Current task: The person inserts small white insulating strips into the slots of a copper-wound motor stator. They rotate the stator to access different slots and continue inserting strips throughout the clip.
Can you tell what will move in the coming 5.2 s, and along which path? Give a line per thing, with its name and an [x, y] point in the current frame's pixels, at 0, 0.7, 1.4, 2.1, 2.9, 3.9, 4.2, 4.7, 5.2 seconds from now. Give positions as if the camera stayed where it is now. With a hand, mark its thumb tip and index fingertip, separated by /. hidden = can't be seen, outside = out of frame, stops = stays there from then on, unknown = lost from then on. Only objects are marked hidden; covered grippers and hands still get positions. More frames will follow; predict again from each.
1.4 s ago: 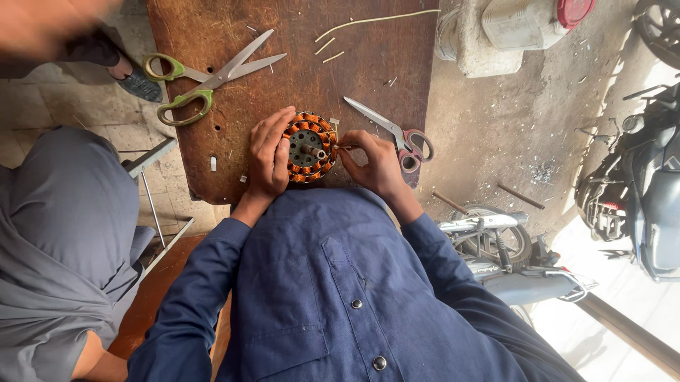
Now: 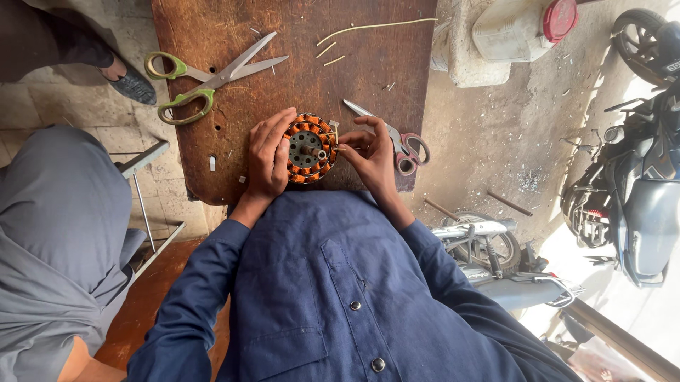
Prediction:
copper-wound motor stator: [308, 149] [309, 149] [301, 155] [302, 159] [301, 161] [321, 172] [317, 171] [298, 161] [297, 164]
small white insulating strip: [334, 124] [334, 124] [334, 124] [334, 124] [334, 124] [332, 149] [330, 144] [332, 144] hidden
left hand: [282, 141]/[292, 114] [282, 142]/[292, 114] [275, 141]/[288, 119] [310, 140]/[303, 108] [289, 131]/[287, 124] [337, 138]/[335, 131] [339, 142]/[336, 132] [260, 136]/[264, 133] [299, 141]/[299, 134]
right hand: [341, 147]/[357, 121] [340, 147]/[356, 125] [340, 129]/[339, 124] [343, 140]/[344, 133] [339, 140]/[340, 135] [340, 147]/[337, 144] [339, 149]/[337, 146] [339, 140]/[337, 139] [334, 136]/[337, 135]

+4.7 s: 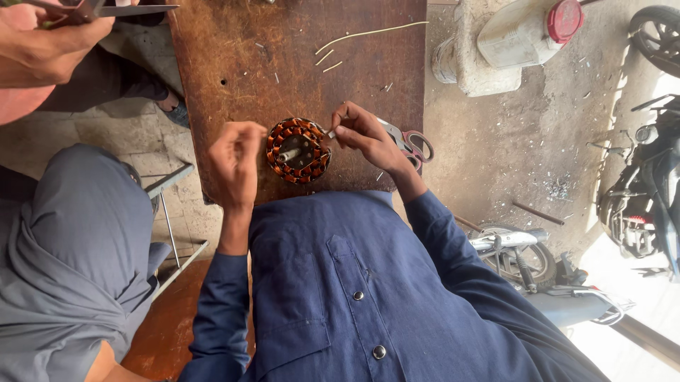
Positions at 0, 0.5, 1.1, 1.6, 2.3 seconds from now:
left hand: [259, 126]/[264, 126] [298, 132]/[298, 126] [296, 121]/[296, 114] stops
right hand: [337, 129]/[335, 129] [331, 125]/[335, 124] [303, 124]/[302, 117] [308, 117]/[303, 121] [305, 133]/[302, 127]

